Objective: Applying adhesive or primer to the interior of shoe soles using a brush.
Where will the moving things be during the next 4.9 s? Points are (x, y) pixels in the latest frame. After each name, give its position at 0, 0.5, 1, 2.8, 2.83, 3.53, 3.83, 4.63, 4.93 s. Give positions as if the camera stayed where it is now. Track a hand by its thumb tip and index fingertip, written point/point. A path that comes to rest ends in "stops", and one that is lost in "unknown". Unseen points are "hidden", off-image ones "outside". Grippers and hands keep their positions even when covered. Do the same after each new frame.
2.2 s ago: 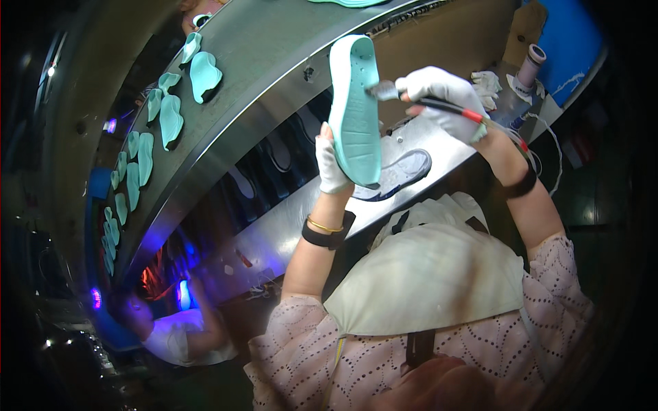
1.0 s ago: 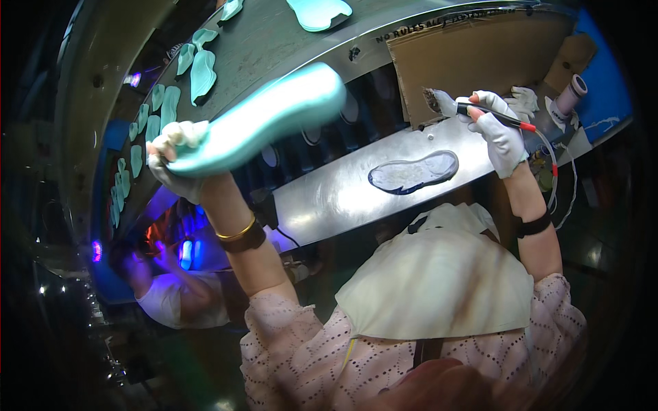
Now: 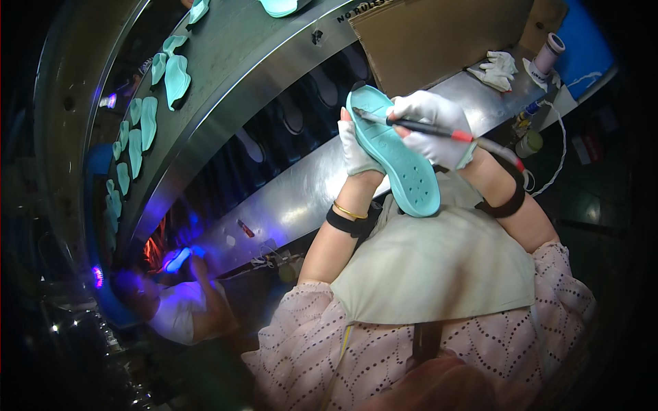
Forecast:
black and red glue brush with feed tube: (416, 126) (441, 153) (443, 168) (459, 130) (462, 126) (434, 127) (429, 157) (452, 142) (440, 165)
turquoise shoe sole: (393, 152) (395, 154) (367, 126) (359, 107) (353, 99) (398, 147) (387, 140) (392, 118) (383, 108)
left hand: (335, 109)/(375, 97) (346, 132)/(397, 121) (331, 136)/(386, 106) (331, 104)/(361, 97) (306, 106)/(347, 87) (364, 127)/(402, 120) (351, 124)/(385, 109) (344, 128)/(389, 109) (345, 123)/(395, 101)
right hand: (401, 129)/(399, 117) (430, 158)/(426, 154) (421, 174)/(423, 166) (437, 150)/(435, 140) (442, 141)/(440, 130) (412, 126)/(413, 121) (411, 159)/(410, 150) (433, 146)/(432, 141) (418, 169)/(420, 162)

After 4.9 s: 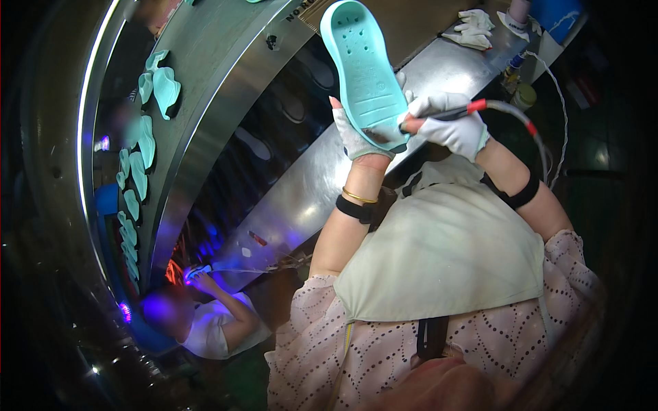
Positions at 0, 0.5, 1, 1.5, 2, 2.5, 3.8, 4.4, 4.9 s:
black and red glue brush with feed tube: (432, 118) (424, 135) (421, 140) (409, 131) (413, 99) (395, 116) (402, 119) (406, 56) (398, 81)
turquoise shoe sole: (365, 77) (364, 72) (361, 80) (389, 101) (374, 98) (354, 99) (330, 99) (245, 55) (195, 51)
left hand: (330, 97)/(375, 68) (321, 89)/(370, 65) (322, 86)/(373, 68) (352, 90)/(372, 86) (337, 90)/(368, 86) (319, 115)/(355, 94) (305, 117)/(334, 97) (203, 76)/(246, 35) (182, 120)/(174, 112)
right hand: (410, 127)/(411, 119) (406, 142)/(407, 136) (400, 143)/(404, 141) (406, 156)/(398, 139) (404, 117)/(400, 108) (377, 122)/(377, 118) (391, 124)/(386, 114) (407, 35)/(389, 51) (393, 65)/(383, 71)

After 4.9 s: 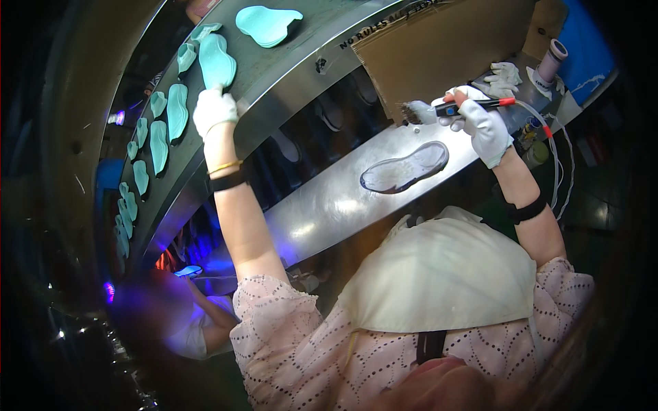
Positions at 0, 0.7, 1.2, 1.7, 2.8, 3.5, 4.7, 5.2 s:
black and red glue brush with feed tube: (461, 107) (439, 136) (424, 148) (426, 188) (433, 190) (427, 193) (428, 143) (423, 181)
turquoise shoe sole: (216, 62) (366, 209) (403, 183) (386, 187) (365, 147) (390, 155) (397, 172) (379, 160)
left hand: (227, 98)/(220, 87) (286, 140)/(343, 123) (346, 142)/(389, 125) (334, 153)/(384, 134) (316, 150)/(393, 129) (371, 127)/(397, 134) (361, 154)/(398, 145) (340, 150)/(378, 128)
right hand: (460, 92)/(448, 96) (430, 140)/(426, 127) (403, 149)/(403, 137) (413, 191)/(411, 185) (418, 204)/(420, 197) (415, 210)/(418, 202) (408, 142)/(406, 134) (405, 184)/(405, 177)

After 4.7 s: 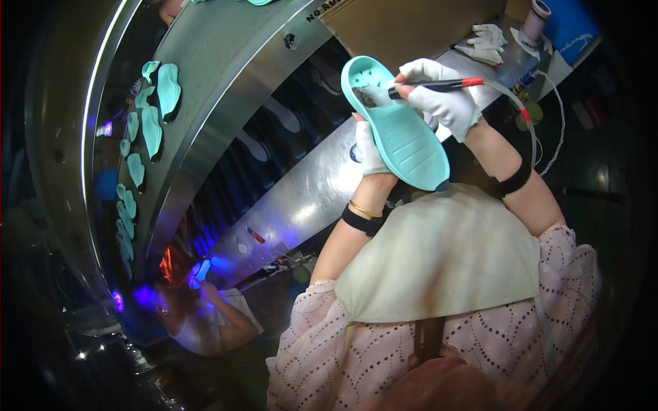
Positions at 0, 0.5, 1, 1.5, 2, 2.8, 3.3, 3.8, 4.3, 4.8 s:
black and red glue brush with feed tube: (424, 88) (424, 126) (432, 121) (435, 135) (425, 163) (409, 142) (406, 152) (407, 111) (401, 64) (402, 135)
turquoise shoe sole: (396, 125) (376, 115) (363, 114) (360, 82) (357, 88) (385, 116) (353, 101) (354, 112) (354, 113) (328, 103)
left hand: (356, 111)/(393, 99) (335, 108)/(371, 83) (321, 111)/(360, 84) (320, 110)/(361, 74) (312, 97)/(366, 75) (350, 98)/(377, 107) (319, 111)/(365, 92) (317, 124)/(359, 99) (314, 129)/(364, 106) (295, 118)/(336, 99)
right hand: (403, 89)/(400, 81) (406, 131)/(405, 124) (412, 126)/(411, 120) (412, 140)/(413, 133) (402, 173)/(404, 168) (405, 165)/(395, 151) (384, 165)/(384, 162) (384, 108)/(386, 106) (380, 60)/(379, 56) (392, 146)/(386, 135)

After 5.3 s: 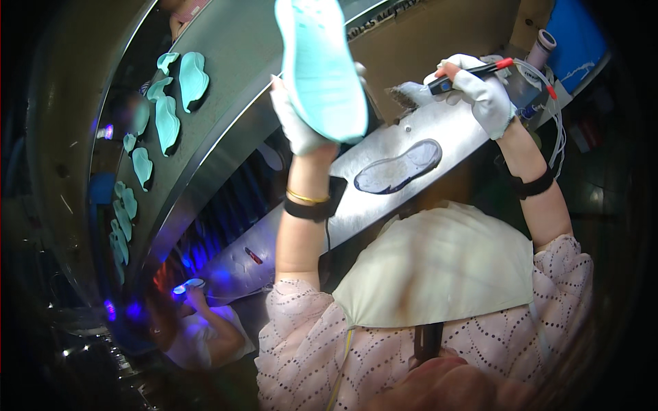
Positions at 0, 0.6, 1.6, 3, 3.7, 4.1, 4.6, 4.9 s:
black and red glue brush with feed tube: (458, 78) (453, 105) (459, 116) (446, 186) (442, 195) (438, 192) (428, 198) (430, 185)
turquoise shoe sole: (321, 64) (253, 32) (253, 32) hidden hidden hidden hidden hidden
turquoise shoe sole: (192, 80) (192, 80) (263, 179) (395, 194) (349, 162) (373, 159) (388, 161) (382, 165)
left hand: (271, 77)/(327, 49) (196, 114)/(184, 99) (147, 201)/(163, 216) (344, 177)/(402, 157) (310, 182)/(364, 134) (323, 166)/(398, 142) (360, 137)/(392, 141) (365, 134)/(389, 144)
right hand: (451, 68)/(439, 77) (441, 103)/(436, 106) (453, 115)/(447, 107) (432, 196)/(429, 191) (424, 204)/(424, 197) (423, 209)/(422, 201) (417, 218)/(419, 212) (419, 202)/(421, 198)

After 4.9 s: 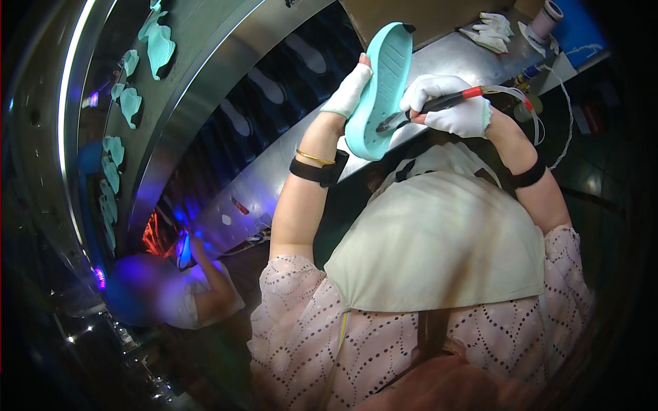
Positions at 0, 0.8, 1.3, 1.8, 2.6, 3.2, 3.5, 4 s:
black and red glue brush with feed tube: (432, 106) (434, 74) (433, 72) (421, 111) (430, 117) (418, 133) (414, 110) (403, 113)
turquoise shoe sole: (380, 90) (353, 93) (393, 97) (367, 87) (370, 59) (364, 55) (370, 65) (387, 84)
left hand: (364, 55)/(388, 71) (321, 83)/(358, 71) (352, 78)/(395, 68) (328, 75)/(367, 56) (326, 74)/(377, 50) (318, 59)/(373, 45) (319, 60)/(366, 53) (349, 67)/(373, 67)
right hand: (419, 124)/(422, 118) (421, 77)/(417, 68) (408, 74)/(408, 67) (405, 114)/(403, 107) (405, 116)/(406, 110) (397, 142)/(399, 137) (395, 126)/(393, 108) (394, 134)/(385, 120)

